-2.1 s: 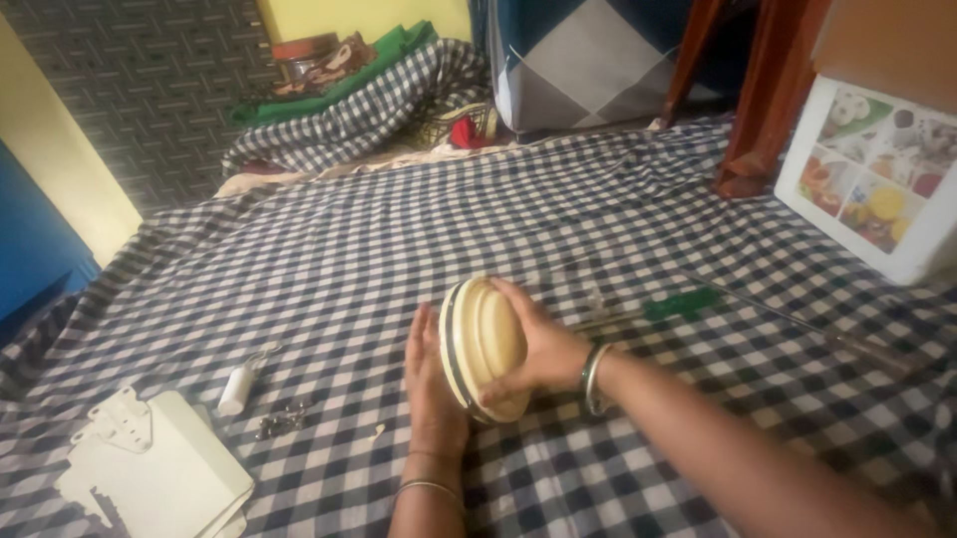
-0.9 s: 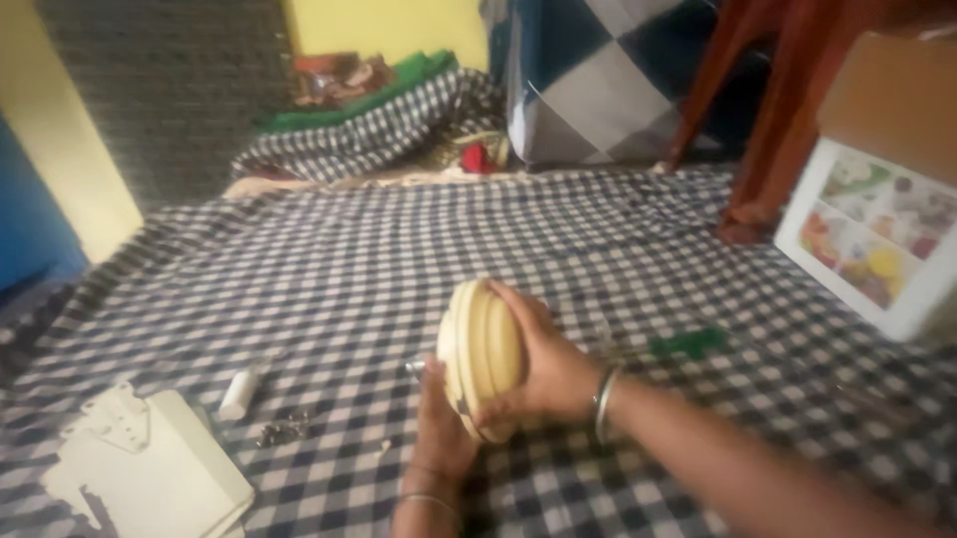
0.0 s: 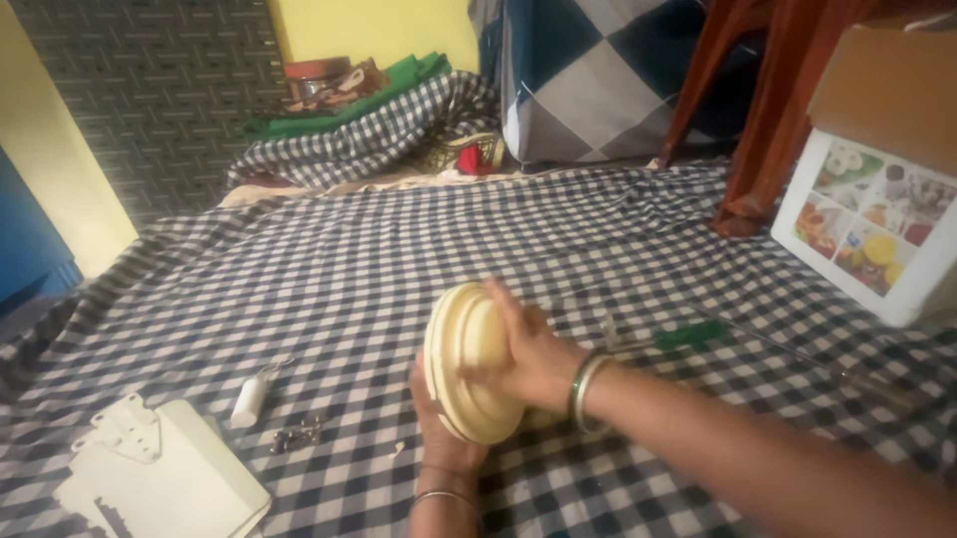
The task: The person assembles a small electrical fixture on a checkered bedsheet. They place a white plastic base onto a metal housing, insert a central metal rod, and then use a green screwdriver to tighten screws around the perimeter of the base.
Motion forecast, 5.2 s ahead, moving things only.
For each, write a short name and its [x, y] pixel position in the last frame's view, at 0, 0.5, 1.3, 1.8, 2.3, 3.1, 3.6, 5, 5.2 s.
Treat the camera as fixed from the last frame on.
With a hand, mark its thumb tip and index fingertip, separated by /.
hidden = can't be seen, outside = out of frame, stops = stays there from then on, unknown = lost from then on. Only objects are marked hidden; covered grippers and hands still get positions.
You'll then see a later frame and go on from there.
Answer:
cream round fan motor housing: [473, 362] [470, 355] [463, 362] [464, 358] [470, 377] [504, 390] [510, 390] [526, 376] [536, 375]
left hand: [425, 337]/[465, 317] [412, 343]/[471, 319] [410, 347]/[456, 318] [406, 361]/[463, 333] [417, 356]/[471, 337] [545, 371]/[459, 351] [535, 407]/[500, 358] [564, 359]/[476, 346] [571, 369]/[497, 327]
right hand: [444, 377]/[485, 269] [455, 399]/[456, 283] [488, 429]/[446, 319] [455, 321]/[492, 294] [466, 437]/[472, 296] [509, 373]/[493, 353] [453, 422]/[464, 370] [566, 359]/[510, 340] [570, 362]/[514, 340]

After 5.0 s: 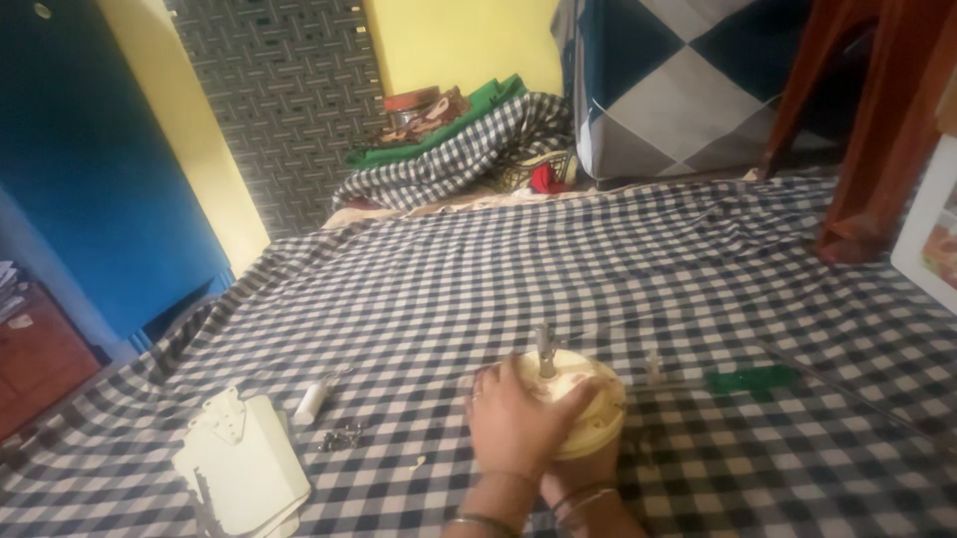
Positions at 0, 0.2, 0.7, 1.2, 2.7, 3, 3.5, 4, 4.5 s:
cream round fan motor housing: [565, 403] [575, 403] [550, 419] [570, 408] stops
left hand: [597, 391]/[517, 369] [601, 402]/[536, 352] [547, 440]/[494, 353] [603, 416]/[508, 349] [591, 368]/[524, 365] [575, 366]/[528, 367] [599, 397]/[531, 370] [581, 423]/[539, 341] [593, 405]/[541, 372]
right hand: [611, 390]/[558, 365] [616, 394]/[561, 365] [593, 396]/[542, 372] [621, 393]/[571, 360] [613, 381]/[562, 353] stops

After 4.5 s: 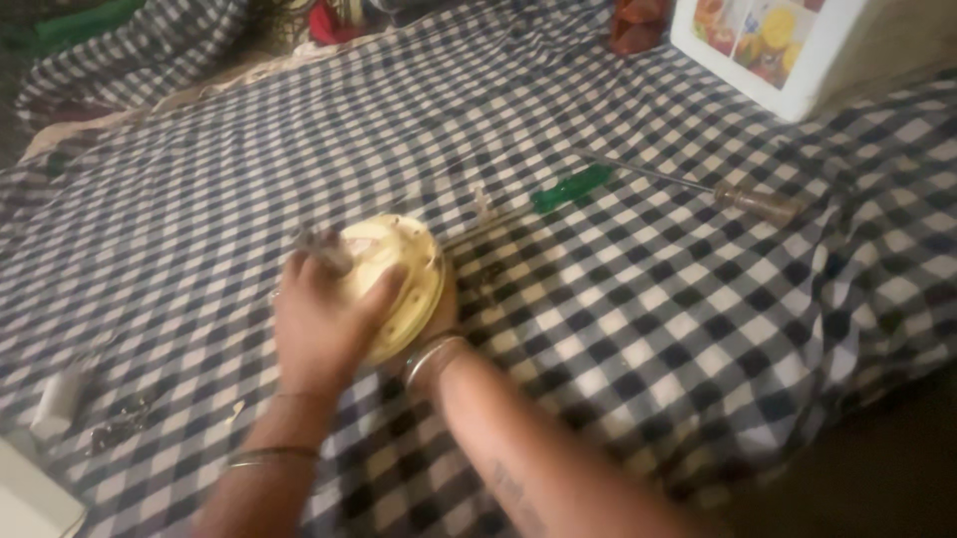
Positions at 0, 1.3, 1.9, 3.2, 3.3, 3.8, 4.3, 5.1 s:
cream round fan motor housing: [381, 287] [382, 290] [378, 281] [336, 318] [335, 319] [324, 323] [317, 334] [328, 328]
left hand: [403, 274]/[342, 258] [407, 288]/[342, 269] [400, 302]/[318, 232] [166, 337]/[238, 290] [164, 339]/[237, 291] [171, 342]/[232, 296] [187, 338]/[240, 311] [189, 389]/[233, 326]
right hand: [428, 242]/[355, 228] [432, 251]/[360, 239] [407, 258]/[360, 245] [413, 245]/[371, 256] [409, 247]/[368, 259] [397, 254]/[376, 249] [413, 258]/[403, 258] [438, 249]/[416, 255]

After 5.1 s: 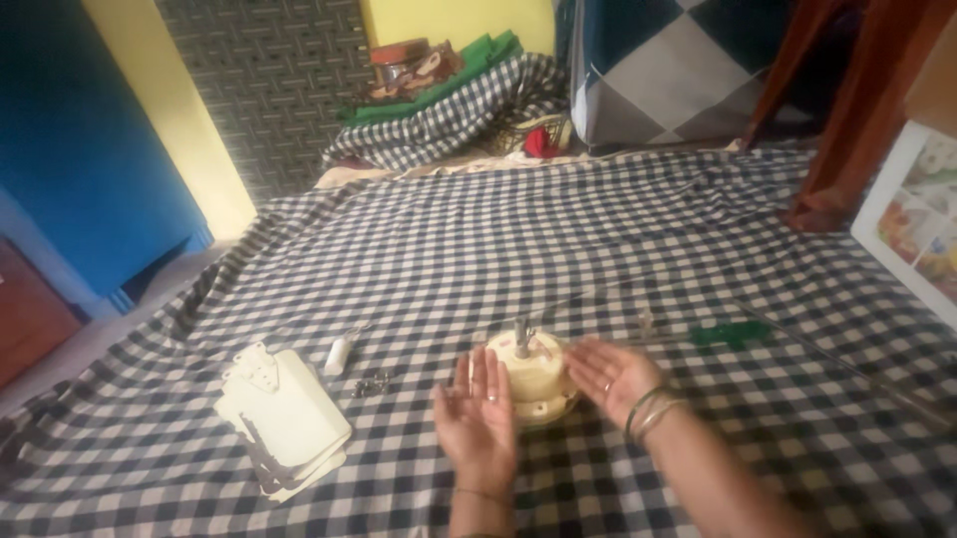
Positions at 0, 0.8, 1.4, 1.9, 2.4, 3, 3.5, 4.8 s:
cream round fan motor housing: [528, 377] [530, 397] [513, 396] stops
left hand: [435, 385]/[465, 353] [469, 355]/[467, 345] [578, 410]/[589, 382] [566, 399]/[559, 367] [550, 419]/[546, 380] [541, 425]/[541, 381] [567, 438]/[565, 416] [526, 397]/[494, 363]
right hand: [606, 345]/[584, 343] [574, 415]/[563, 418] [629, 388]/[622, 380] [637, 406]/[635, 401] [627, 400]/[626, 395] [578, 372]/[567, 367] [576, 389]/[568, 380] [578, 405]/[571, 397]

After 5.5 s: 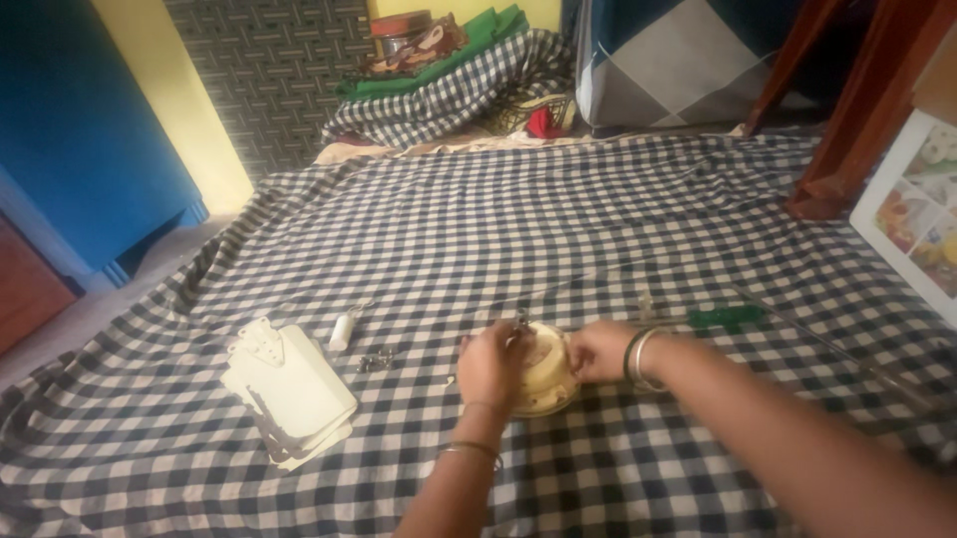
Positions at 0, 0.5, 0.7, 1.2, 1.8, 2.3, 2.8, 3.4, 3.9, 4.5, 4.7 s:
cream round fan motor housing: [531, 369] [533, 368] [524, 358] [524, 356] [525, 360] [535, 360] [535, 357] [535, 357] [518, 347] [511, 340] [512, 339]
left hand: [530, 336]/[524, 337] [522, 336]/[517, 332] [509, 323]/[500, 322] [514, 319]/[504, 320] [518, 322]/[506, 324] [517, 322]/[506, 323] [519, 318]/[516, 317] [567, 356]/[495, 318] [546, 341]/[509, 323] [534, 328]/[505, 313] [536, 324]/[502, 317]
right hand: [581, 378]/[580, 366] [581, 312]/[589, 327] [584, 334]/[578, 333] [551, 353]/[546, 343] [549, 363]/[547, 358] [584, 353]/[577, 358] [579, 378]/[574, 370] [578, 358]/[567, 357] [567, 353]/[563, 353] [531, 360]/[548, 331] [519, 362]/[539, 328]

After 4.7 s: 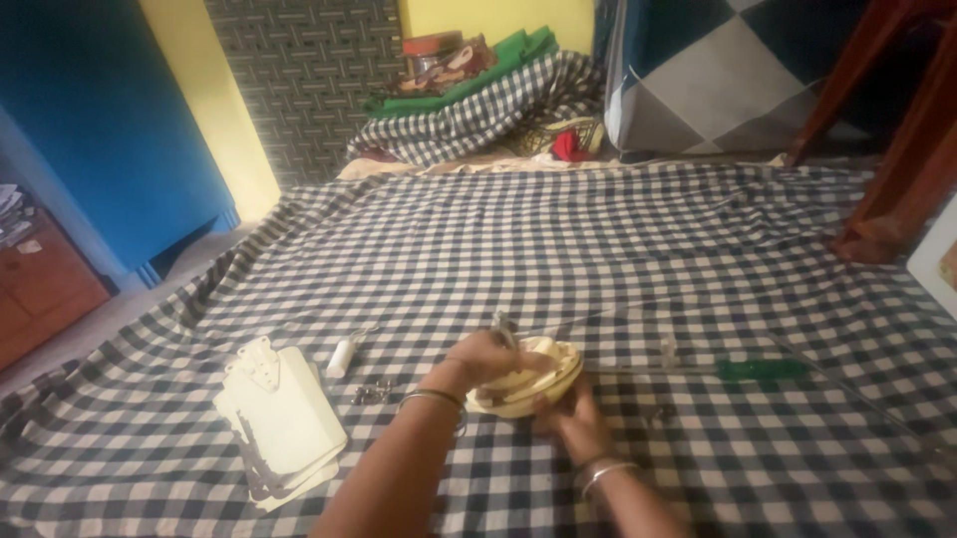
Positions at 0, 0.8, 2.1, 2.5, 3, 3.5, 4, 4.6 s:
cream round fan motor housing: [528, 375] [535, 386] [548, 406] [551, 407] [552, 407] [554, 407] [551, 402] [543, 402]
left hand: [554, 364]/[518, 349] [537, 392]/[538, 352] [553, 466]/[553, 380] [553, 469]/[561, 392] [550, 471]/[554, 386] [556, 451]/[549, 356] [576, 419]/[546, 347] [563, 443]/[540, 362]
right hand: [534, 401]/[559, 363] [566, 421]/[573, 383] [604, 442]/[591, 433] [607, 458]/[594, 439] [602, 455]/[587, 442] [601, 445]/[591, 428] [608, 425]/[587, 409] [604, 448]/[583, 420]

